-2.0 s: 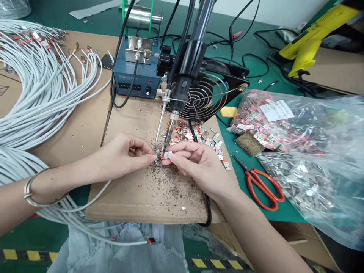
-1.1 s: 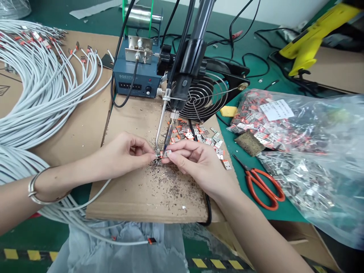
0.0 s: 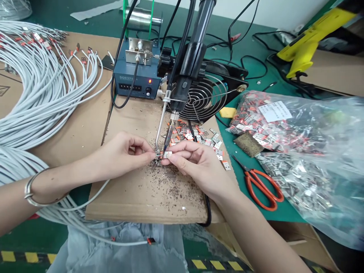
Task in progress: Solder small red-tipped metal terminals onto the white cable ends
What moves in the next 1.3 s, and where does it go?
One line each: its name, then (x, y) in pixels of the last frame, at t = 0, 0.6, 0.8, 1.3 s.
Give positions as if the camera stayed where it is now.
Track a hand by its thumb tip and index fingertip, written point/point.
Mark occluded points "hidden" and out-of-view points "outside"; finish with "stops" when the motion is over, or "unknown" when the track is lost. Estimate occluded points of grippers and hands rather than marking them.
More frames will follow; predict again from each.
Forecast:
white cable: (156, 155) (156, 157) (159, 169) (164, 236)
red-tipped metal terminal: (167, 155) (166, 156) (167, 166) (179, 238)
left hand: (158, 156)/(154, 164) (158, 158)/(153, 164) (161, 172)/(155, 178) (167, 238)/(159, 243)
right hand: (165, 156)/(167, 152) (165, 156)/(167, 154) (167, 169)/(168, 166) (180, 245)/(178, 233)

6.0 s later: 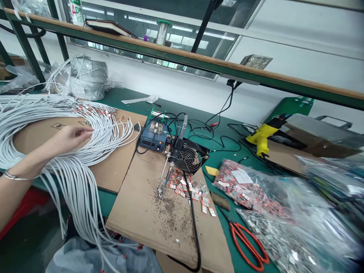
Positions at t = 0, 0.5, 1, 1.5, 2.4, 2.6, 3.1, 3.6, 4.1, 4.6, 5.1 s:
white cable: (93, 131) (193, 237) (154, 251) (156, 250) (149, 240) (149, 238) (150, 237) (151, 238) (151, 238) (152, 237) (151, 231)
orange-handled scissors: (245, 239) (245, 239) (245, 239) (245, 239) (225, 269) outside outside outside outside outside (228, 240)
left hand: (95, 135)/(94, 135) (179, 227)/(181, 250) (153, 256)/(149, 270) (152, 249)/(155, 257) (148, 235)/(155, 241) (147, 234)/(155, 239) (148, 233)/(157, 237) (147, 234)/(158, 238) (148, 234)/(158, 239) (149, 234)/(158, 238) (143, 234)/(155, 233)

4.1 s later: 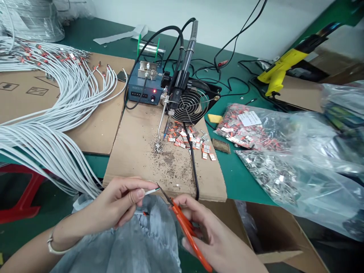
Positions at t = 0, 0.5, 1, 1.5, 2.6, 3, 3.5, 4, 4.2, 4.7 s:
white cable: (150, 191) (151, 190) (149, 185) (152, 195) (152, 209) (144, 215) (150, 204) (136, 183) (143, 174) (157, 140)
orange-handled scissors: (184, 224) (185, 224) (230, 178) (260, 185) stops
red-tipped metal terminal: (213, 157) (213, 157) (213, 157) (213, 157) (213, 157) (213, 157) (213, 157) (213, 157) (205, 154) (180, 151)
left hand: (146, 189)/(157, 190) (147, 189)/(157, 189) (141, 189)/(153, 186) (148, 197)/(154, 203) (156, 208)/(153, 219) (146, 215)/(142, 224) (155, 209)/(153, 214) (137, 187)/(136, 186) (142, 178)/(144, 176) (157, 143)/(158, 148)
right hand: (180, 238)/(172, 218) (177, 224)/(173, 218) (222, 180)/(222, 171) (192, 188)/(190, 183) (156, 210)/(156, 215) (145, 221)/(150, 222) (151, 203)/(155, 210) (203, 160)/(199, 158) (207, 155)/(205, 155) (181, 148)/(180, 149)

